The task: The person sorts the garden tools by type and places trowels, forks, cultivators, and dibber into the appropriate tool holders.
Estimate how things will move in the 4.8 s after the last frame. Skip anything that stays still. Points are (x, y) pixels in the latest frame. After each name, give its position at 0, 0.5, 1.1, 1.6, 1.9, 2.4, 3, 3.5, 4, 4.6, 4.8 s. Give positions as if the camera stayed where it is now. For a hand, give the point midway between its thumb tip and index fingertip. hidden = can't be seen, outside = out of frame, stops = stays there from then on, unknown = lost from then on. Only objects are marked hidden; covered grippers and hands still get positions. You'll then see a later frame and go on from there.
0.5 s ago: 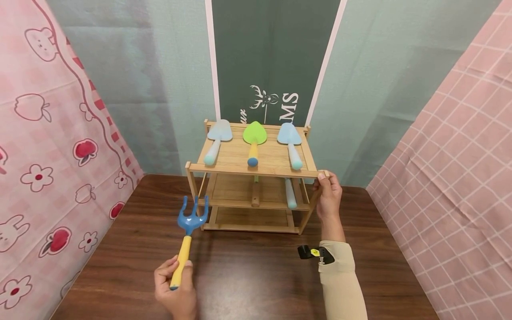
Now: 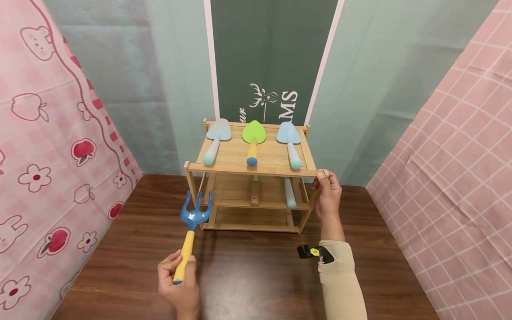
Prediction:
blue garden fork with yellow handle: (190, 235) (194, 236) (198, 222) (206, 211) (211, 204) (210, 195) (213, 187) (217, 184) (220, 181) (225, 182) (225, 182)
left hand: (190, 262) (193, 265) (197, 249) (205, 234) (210, 224) (209, 212) (212, 200) (217, 194) (221, 192) (231, 192) (231, 192)

